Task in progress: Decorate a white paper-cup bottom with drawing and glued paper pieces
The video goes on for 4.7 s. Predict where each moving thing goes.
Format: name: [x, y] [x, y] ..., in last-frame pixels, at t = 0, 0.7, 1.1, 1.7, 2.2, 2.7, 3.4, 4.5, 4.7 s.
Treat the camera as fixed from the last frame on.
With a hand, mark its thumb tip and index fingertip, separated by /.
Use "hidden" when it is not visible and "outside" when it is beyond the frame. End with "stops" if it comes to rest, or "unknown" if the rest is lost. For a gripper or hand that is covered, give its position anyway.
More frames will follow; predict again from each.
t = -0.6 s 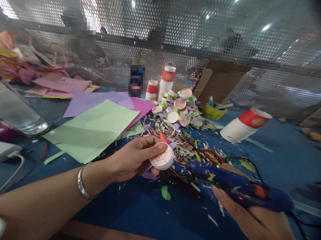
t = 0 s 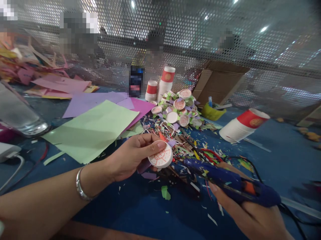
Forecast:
white paper-cup bottom with red drawing: [161, 155] [162, 155] [162, 158] [163, 159] [163, 150] [164, 151] [164, 151] [164, 150] [161, 148]
blue hot glue gun: [235, 185] [241, 188] [241, 189] [243, 184] [237, 188] [233, 188] [232, 189] [234, 166] [232, 158]
left hand: [169, 142]/[161, 152] [170, 142]/[161, 153] [172, 145]/[162, 157] [170, 145]/[165, 158] [161, 142]/[166, 149] [162, 143]/[166, 152] [162, 143]/[166, 151] [163, 141]/[163, 150] [163, 139]/[162, 148]
right hand: [213, 187]/[211, 184] [214, 188]/[208, 188] [213, 187]/[209, 193] [214, 187]/[205, 183] [212, 186]/[213, 198] [213, 187]/[207, 188] [212, 187]/[210, 192] [212, 173]/[214, 183] [218, 164]/[235, 191]

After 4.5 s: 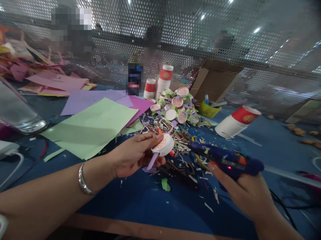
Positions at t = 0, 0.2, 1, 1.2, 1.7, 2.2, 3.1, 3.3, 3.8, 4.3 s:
white paper-cup bottom with red drawing: [164, 145] [161, 142] [155, 141] [156, 142] [157, 144] [160, 146] [161, 148] [161, 148] [160, 150] [160, 165]
blue hot glue gun: [229, 159] [226, 151] [223, 162] stops
small light-green paper piece: hidden hidden hidden hidden hidden [162, 188] [165, 189] [166, 185] [175, 171] [173, 169]
left hand: [163, 136]/[163, 144] [163, 134]/[162, 143] [156, 132]/[155, 146] [156, 133]/[154, 147] [159, 136]/[158, 149] [160, 137]/[159, 151] [162, 140]/[162, 151] [161, 140]/[162, 152] [163, 142]/[162, 155] [170, 164]/[165, 169]
right hand: [209, 165]/[210, 174] [214, 157]/[229, 181] [171, 184]/[172, 187] [168, 186]/[168, 185] [167, 187]/[162, 186] [169, 189]/[162, 187] [166, 190]/[164, 188] [167, 186]/[164, 185] [182, 173]/[177, 175] [184, 180]/[172, 179]

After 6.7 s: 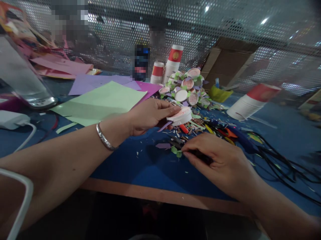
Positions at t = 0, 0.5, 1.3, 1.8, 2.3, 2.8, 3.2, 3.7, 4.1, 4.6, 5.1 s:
white paper-cup bottom with red drawing: [181, 115] [181, 117] [181, 117] [181, 119] [185, 126] [184, 127] [185, 131] [185, 132] [185, 133] stops
small light-green paper piece: hidden hidden [197, 119] [197, 122] [200, 128] hidden hidden hidden hidden hidden hidden
small light-green paper piece: [179, 153] [176, 154] [175, 150] [186, 141] [190, 137] [189, 137] [186, 139] [183, 140] [182, 141] [182, 143] [182, 146]
left hand: [180, 109]/[180, 121] [181, 110]/[181, 122] [181, 110]/[183, 123] [182, 111]/[182, 125] [186, 119]/[181, 131] [183, 122]/[177, 133] [182, 125]/[177, 135] [182, 126]/[177, 135] [183, 127]/[178, 135] [184, 127]/[179, 135] [185, 127]/[180, 135]
right hand: [188, 151]/[183, 155] [182, 156]/[178, 155] [181, 151]/[178, 153] [193, 143]/[188, 144] [196, 146]/[192, 141] [196, 146]/[196, 142] [194, 152]/[191, 145] [190, 149]/[188, 144] [191, 151]/[188, 145] [192, 152]/[187, 147] [195, 145]/[195, 140]

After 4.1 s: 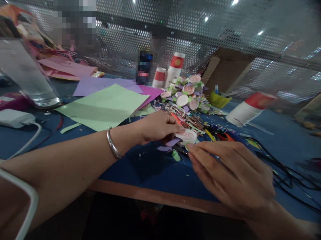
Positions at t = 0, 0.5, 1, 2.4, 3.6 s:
white paper-cup bottom with red drawing: [187, 137] [185, 136] [185, 138] [182, 142] [183, 147]
small light-green paper piece: [185, 144] [185, 146] [184, 149] [174, 152] [168, 149]
left hand: [185, 131]/[180, 139] [186, 131]/[181, 138] [187, 131]/[182, 139] [189, 134]/[181, 142] [200, 138]/[194, 124]
right hand: [193, 154]/[190, 148] [194, 155]/[190, 150] [197, 149]/[198, 143] [198, 147]/[197, 140] [193, 144]/[189, 133]

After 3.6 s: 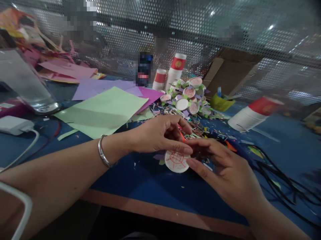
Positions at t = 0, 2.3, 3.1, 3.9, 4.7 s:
white paper-cup bottom with red drawing: [177, 160] [178, 125] [177, 126] [177, 126] [177, 131]
blue hot glue gun: [240, 150] [235, 143] [259, 125] hidden [234, 130]
left hand: [194, 153]/[190, 136] [178, 127]/[177, 122] [180, 130]/[178, 125] [177, 131]/[178, 123] [181, 133]/[179, 129]
right hand: [187, 157]/[185, 145] [241, 144]/[240, 142] [264, 126]/[250, 133] unknown

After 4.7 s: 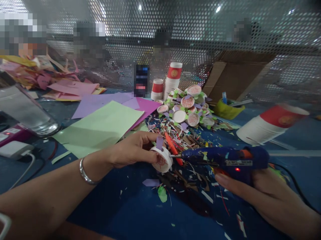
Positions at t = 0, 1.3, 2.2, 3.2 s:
blue hot glue gun: [230, 161] [255, 177] [243, 177] [239, 176]
left hand: [165, 163]/[164, 157] [166, 163]/[163, 155] [162, 158]/[162, 147] [161, 158]/[162, 149]
right hand: [214, 173]/[205, 172] [221, 180]/[221, 185] [216, 177]/[206, 174] [217, 175]/[212, 177]

